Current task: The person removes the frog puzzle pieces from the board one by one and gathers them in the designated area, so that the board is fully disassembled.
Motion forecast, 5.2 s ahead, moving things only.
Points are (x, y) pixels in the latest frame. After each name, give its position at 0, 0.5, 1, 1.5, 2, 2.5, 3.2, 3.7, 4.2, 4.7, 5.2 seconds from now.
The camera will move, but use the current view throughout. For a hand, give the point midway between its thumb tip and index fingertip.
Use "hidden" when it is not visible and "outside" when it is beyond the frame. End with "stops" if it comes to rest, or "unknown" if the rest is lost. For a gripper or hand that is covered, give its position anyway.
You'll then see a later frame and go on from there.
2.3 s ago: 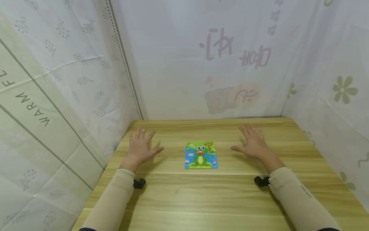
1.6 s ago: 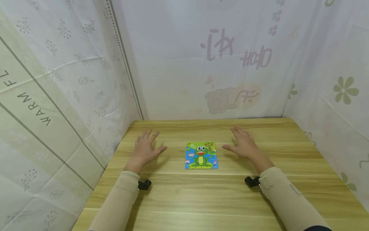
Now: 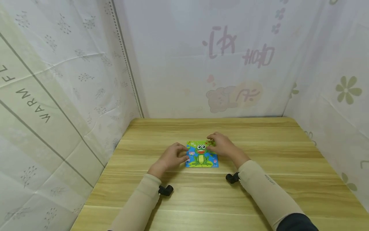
right hand: (203, 144) (197, 145) (192, 146) (191, 147) (191, 147) (191, 147) (191, 146) stops

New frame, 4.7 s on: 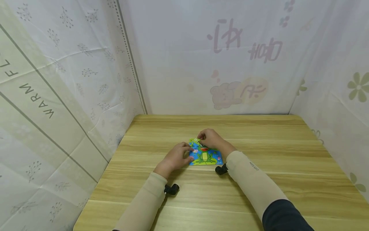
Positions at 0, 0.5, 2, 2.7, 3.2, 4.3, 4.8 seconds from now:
green and blue puzzle piece: (195, 142) (195, 142) (214, 141) (223, 142) (228, 143) stops
right hand: (194, 142) (195, 141) (214, 140) (223, 140) (228, 140) stops

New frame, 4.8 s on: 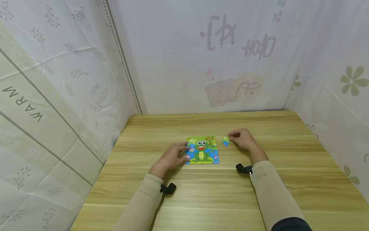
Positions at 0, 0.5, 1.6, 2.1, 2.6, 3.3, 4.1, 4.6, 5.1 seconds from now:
right hand: (226, 138) (225, 137) (210, 138) (204, 140) (201, 141) (200, 143) (200, 142) stops

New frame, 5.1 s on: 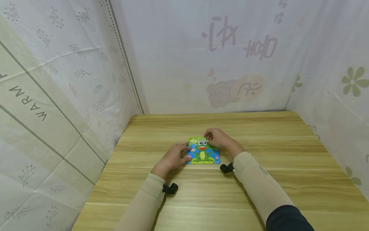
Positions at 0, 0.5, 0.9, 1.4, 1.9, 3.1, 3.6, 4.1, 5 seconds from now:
frog eyes puzzle piece: (202, 141) (202, 141) (203, 141) (202, 142) (203, 141) (203, 141) (207, 140) (215, 139) (229, 138)
left hand: (188, 155) (188, 155) (188, 155) (191, 155) (196, 154) stops
right hand: (203, 141) (203, 141) (202, 141) (203, 141) (203, 141) (203, 141) (207, 140) (216, 139) (231, 138)

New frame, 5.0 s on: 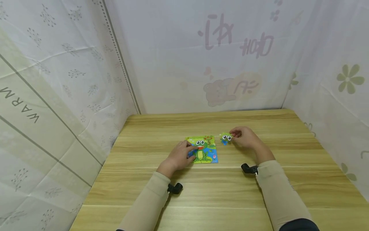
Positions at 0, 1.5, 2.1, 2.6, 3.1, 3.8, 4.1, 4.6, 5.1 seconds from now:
frog eyes puzzle piece: (227, 137) (237, 139) stops
left hand: (193, 153) (195, 155) (194, 155) (196, 154) (201, 154) stops
right hand: (229, 137) (238, 138) (239, 138) (237, 136) (228, 137) (212, 141) (209, 141) stops

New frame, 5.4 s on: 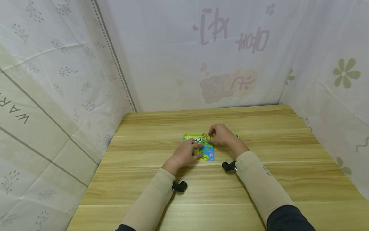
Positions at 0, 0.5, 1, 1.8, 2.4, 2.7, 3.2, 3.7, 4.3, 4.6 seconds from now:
green puzzle piece with brown cattails: (206, 138) (206, 138) (206, 138) (206, 138) (211, 137) (216, 137) (227, 133) (236, 133) (247, 135) (248, 136)
right hand: (205, 139) (204, 140) (204, 140) (204, 139) (211, 138) (215, 137) (225, 134) (235, 133) (247, 135) (248, 137)

